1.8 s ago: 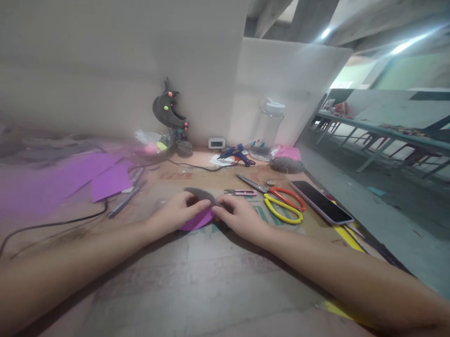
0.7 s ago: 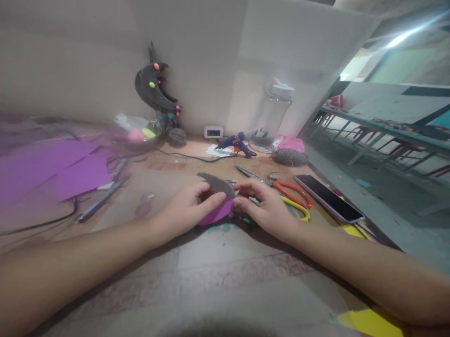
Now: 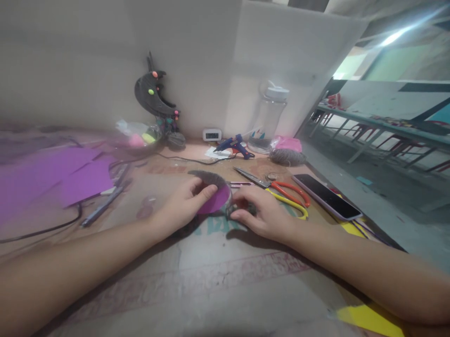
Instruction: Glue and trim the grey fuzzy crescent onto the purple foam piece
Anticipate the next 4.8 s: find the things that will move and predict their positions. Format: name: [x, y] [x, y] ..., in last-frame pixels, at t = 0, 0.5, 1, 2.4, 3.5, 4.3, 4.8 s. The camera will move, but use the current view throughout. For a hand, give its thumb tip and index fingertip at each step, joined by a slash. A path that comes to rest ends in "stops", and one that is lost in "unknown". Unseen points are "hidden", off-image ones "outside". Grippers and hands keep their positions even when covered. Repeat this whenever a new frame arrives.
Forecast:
purple foam crescent partly wrapped in grey yarn: [217, 192] [224, 196] [225, 185] [217, 181] [220, 184] stops
blue hot glue gun: [231, 144] [231, 144] [231, 144] [282, 173] [261, 203] stops
left hand: [217, 187]/[216, 190] [226, 206]/[221, 198] [217, 184]/[210, 197] [212, 177]/[209, 186] [212, 181]/[206, 191] stops
right hand: [228, 216]/[232, 207] [239, 201]/[236, 203] [259, 159]/[257, 157] [266, 184]/[267, 188] [249, 208]/[260, 211] stops

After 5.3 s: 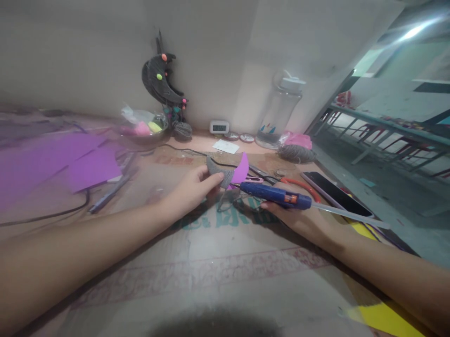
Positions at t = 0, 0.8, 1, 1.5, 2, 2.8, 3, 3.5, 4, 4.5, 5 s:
blue hot glue gun: [275, 196] [278, 190] [279, 189] [281, 187] [282, 187] [280, 194] [284, 186] [282, 187] [279, 198] [308, 162] [250, 131]
right hand: [262, 201]/[270, 204] [265, 198]/[270, 198] [266, 197]/[269, 197] [268, 193]/[272, 195] [270, 193]/[276, 196] [265, 201]/[267, 200] [269, 194]/[272, 195] [268, 195]/[273, 198] [264, 204]/[269, 204] [293, 170]/[283, 173] [248, 138]/[249, 140]

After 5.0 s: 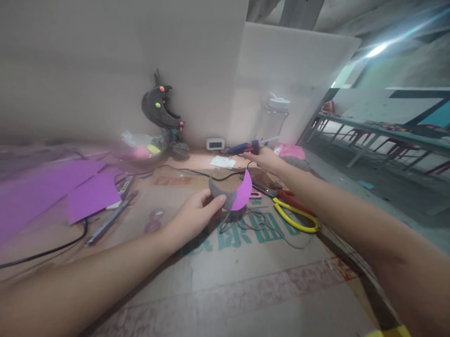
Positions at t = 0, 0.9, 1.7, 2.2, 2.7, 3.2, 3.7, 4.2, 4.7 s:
purple foam crescent partly wrapped in grey yarn: [233, 200] [230, 191] [238, 205] [239, 209] [240, 209] [242, 211] [241, 213] [238, 218] [238, 218]
loose strand of grey yarn: [253, 223] [227, 221] [246, 214] [250, 211] [256, 206] [256, 199] [253, 203] [250, 208] [249, 205]
left hand: [226, 196]/[219, 209] [221, 191]/[215, 201] [237, 218]/[233, 201] [238, 220]/[229, 210] [237, 221]/[229, 212] [237, 224]/[229, 216] [233, 214]/[233, 207] [228, 205]/[230, 202] [229, 205]/[229, 202]
right hand: [244, 154]/[245, 155] [225, 260]/[215, 219] [249, 208]/[244, 215] [250, 204]/[246, 202] [259, 200]/[259, 204] [257, 194]/[254, 195] [255, 202]/[253, 204] [251, 206]/[250, 209] [250, 200]/[248, 202]

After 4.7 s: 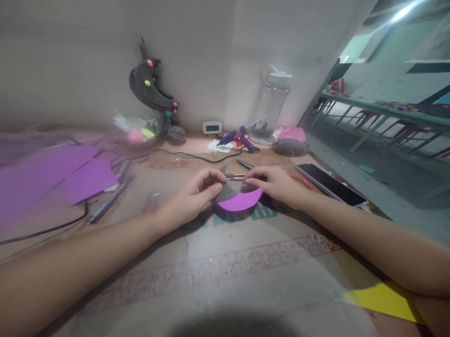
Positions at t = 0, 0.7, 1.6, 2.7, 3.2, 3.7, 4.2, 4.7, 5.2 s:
purple foam crescent partly wrapped in grey yarn: [233, 198] [231, 188] [236, 186] [223, 186] [223, 184] [230, 196] [235, 201] [232, 195] [229, 195]
loose strand of grey yarn: [244, 186] [246, 203] [251, 202] [233, 194] [233, 194] [237, 199] [242, 184] [248, 190] [246, 201]
left hand: [223, 185]/[223, 182] [217, 180]/[219, 177] [226, 193]/[227, 180] [219, 177]/[219, 166] [218, 175]/[217, 164] [225, 186]/[220, 187] [226, 185]/[222, 194] [225, 186]/[215, 197] [224, 184]/[213, 195]
right hand: [245, 182]/[244, 184] [240, 184]/[247, 198] [246, 174]/[249, 191] [240, 199]/[234, 198] [236, 197]/[233, 183] [239, 200]/[238, 204] [244, 179]/[245, 183] [251, 189]/[250, 193] [254, 198]/[243, 194]

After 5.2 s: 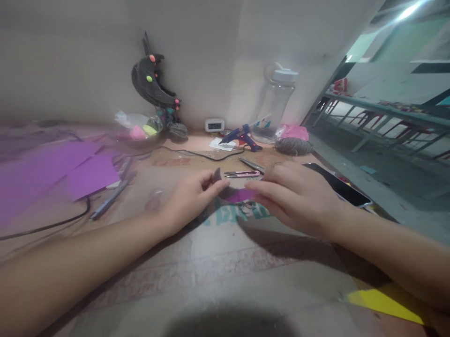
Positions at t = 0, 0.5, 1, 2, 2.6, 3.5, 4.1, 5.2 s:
purple foam crescent partly wrapped in grey yarn: [233, 194] [233, 179] [230, 189] [226, 179] [226, 179] [228, 176] [223, 173] [220, 172]
blue hot glue gun: [238, 136] [238, 136] [238, 136] [238, 136] [238, 134] [292, 163] [279, 178] [271, 180]
loose strand of grey yarn: [250, 199] [252, 200] [257, 190] [257, 202] stops
left hand: [228, 182]/[216, 193] [221, 174]/[214, 184] [222, 172]/[216, 185] [223, 173]/[223, 180] [221, 172]/[221, 182] [222, 174]/[218, 178] [220, 169]/[216, 172] [218, 168]/[215, 169]
right hand: [259, 196]/[247, 193] [266, 205]/[269, 202] [260, 165]/[256, 172] [261, 158]/[258, 157] [241, 146]/[243, 142] [274, 173]/[273, 172] [268, 185]/[266, 185] [264, 187]/[268, 187]

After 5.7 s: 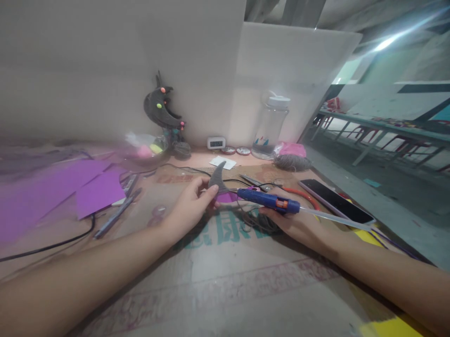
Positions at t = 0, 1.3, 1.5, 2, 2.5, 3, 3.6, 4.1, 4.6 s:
purple foam crescent partly wrapped in grey yarn: [221, 191] [222, 192] [222, 191] [225, 192] [226, 194] [227, 198] [226, 196] [224, 192] [228, 205]
blue hot glue gun: [269, 200] [269, 201] [269, 199] [283, 178] [259, 154] [238, 151] stops
loose strand of grey yarn: [258, 222] [258, 222] [258, 222] [258, 222] [258, 222] [258, 222] [258, 222] [245, 207] [253, 202]
left hand: [219, 186]/[217, 187] [219, 186]/[217, 189] [220, 186]/[217, 189] [220, 187]/[218, 190] [222, 192]/[221, 193] [221, 187]/[222, 197] [217, 184]/[216, 195] [218, 183]/[220, 185] [220, 190]/[225, 192]
right hand: [263, 205]/[266, 206] [262, 206]/[265, 206] [262, 205]/[266, 205] [273, 185]/[270, 193] [255, 161]/[259, 161] [240, 158]/[243, 158] [251, 190]/[254, 186] [240, 209]/[248, 217] [253, 198]/[253, 200]

